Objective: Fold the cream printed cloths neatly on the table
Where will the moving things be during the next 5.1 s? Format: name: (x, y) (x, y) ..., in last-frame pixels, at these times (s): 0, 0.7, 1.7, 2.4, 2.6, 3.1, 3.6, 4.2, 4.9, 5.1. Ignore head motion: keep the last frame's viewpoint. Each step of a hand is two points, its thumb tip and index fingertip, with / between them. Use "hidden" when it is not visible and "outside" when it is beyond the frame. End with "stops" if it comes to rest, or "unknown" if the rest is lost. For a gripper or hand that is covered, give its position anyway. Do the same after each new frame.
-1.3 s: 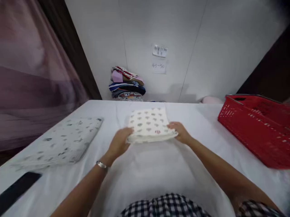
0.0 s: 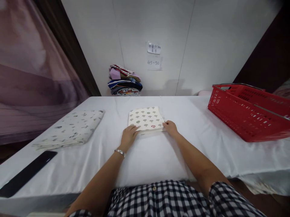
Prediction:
left hand: (138, 131)/(139, 128) (137, 130)/(139, 128) (131, 130)/(132, 131) (139, 133)/(142, 130) (144, 132)/(146, 130) (145, 129)/(148, 130) (147, 131)/(149, 130) (150, 119)/(149, 118) (151, 121)/(150, 116) (151, 124)/(150, 118)
right hand: (164, 123)/(165, 126) (163, 124)/(159, 123) (160, 130)/(157, 126) (157, 129)/(153, 129) (156, 131)/(153, 130) (157, 130)/(154, 129) (156, 130)/(153, 129) (157, 131)/(154, 130) (157, 133)/(155, 133) (157, 133)/(155, 133)

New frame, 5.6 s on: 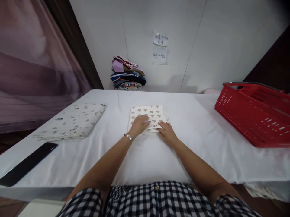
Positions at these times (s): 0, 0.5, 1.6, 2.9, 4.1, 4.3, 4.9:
left hand: (150, 122)/(150, 118) (149, 131)/(151, 129) (155, 131)/(157, 129) (133, 131)/(134, 129) (130, 131)/(131, 131) (131, 132)/(131, 131) (129, 131)/(131, 132)
right hand: (160, 132)/(156, 130) (164, 130)/(161, 125) (166, 132)/(160, 127) (156, 130)/(152, 129) (134, 132)/(131, 133) (134, 132)/(131, 133) (136, 132)/(133, 133)

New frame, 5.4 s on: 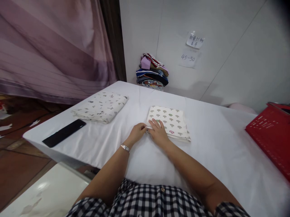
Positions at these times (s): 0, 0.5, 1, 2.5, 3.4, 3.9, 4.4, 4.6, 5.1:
left hand: (146, 129)/(148, 129) (146, 129)/(148, 129) (145, 123)/(147, 122) (155, 103)/(152, 109) (148, 131)/(148, 129) (145, 134)/(148, 131) (145, 136)/(147, 133) (145, 134)/(146, 133) (150, 138)/(147, 132)
right hand: (150, 131)/(147, 130) (149, 130)/(148, 129) (148, 130)/(147, 129) (149, 134)/(147, 136) (163, 142)/(157, 133) (182, 142)/(177, 134) (180, 141)/(177, 134) stops

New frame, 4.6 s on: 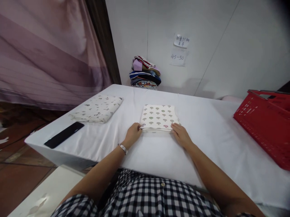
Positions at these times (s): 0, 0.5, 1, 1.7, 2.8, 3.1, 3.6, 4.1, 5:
left hand: (140, 129)/(141, 128) (145, 132)/(142, 128) (141, 131)/(141, 130) (150, 130)/(152, 125) (145, 113)/(139, 110) (145, 112)/(143, 106) (157, 117)/(157, 113) (161, 131)/(162, 129) (160, 130)/(161, 130)
right hand: (173, 131)/(169, 126) (173, 131)/(170, 126) (175, 131)/(172, 126) (171, 133)/(168, 126) (172, 116)/(171, 112) (174, 113)/(175, 110) (180, 126)/(181, 120) (175, 130)/(173, 128) (175, 128)/(172, 128)

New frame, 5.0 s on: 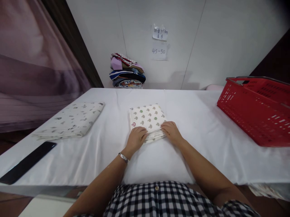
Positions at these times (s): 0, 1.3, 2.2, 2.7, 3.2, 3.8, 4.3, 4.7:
left hand: (147, 134)/(149, 133) (147, 135)/(149, 133) (146, 133)/(149, 131) (147, 137)/(149, 135) (148, 136)/(149, 135) (146, 133)/(146, 134) (146, 139)/(147, 137) (145, 145)/(145, 140)
right hand: (162, 129)/(159, 129) (162, 130)/(159, 130) (161, 130)/(158, 128) (163, 135)/(159, 132) (163, 135)/(159, 132) (163, 132)/(158, 129) (165, 135)/(160, 135) (161, 142)/(158, 138)

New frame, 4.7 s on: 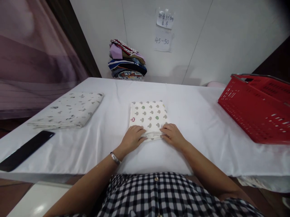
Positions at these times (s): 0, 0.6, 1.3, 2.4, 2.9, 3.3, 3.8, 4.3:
cream cloth with mushroom print: (149, 119) (148, 119) (148, 119) (149, 121) (149, 121) (149, 117) (150, 113) (148, 113)
left hand: (146, 137)/(146, 133) (145, 136)/(143, 136) (149, 136)/(148, 137) (142, 125)/(142, 118) (135, 121)/(130, 114) (137, 116)/(131, 109) (134, 109)/(134, 115) (134, 113)/(137, 120)
right hand: (162, 135)/(159, 132) (162, 134)/(159, 133) (160, 136)/(154, 134) (154, 117)/(156, 109) (159, 116)/(160, 110) (161, 111)/(163, 104) (162, 109)/(163, 104) (137, 106)/(136, 101)

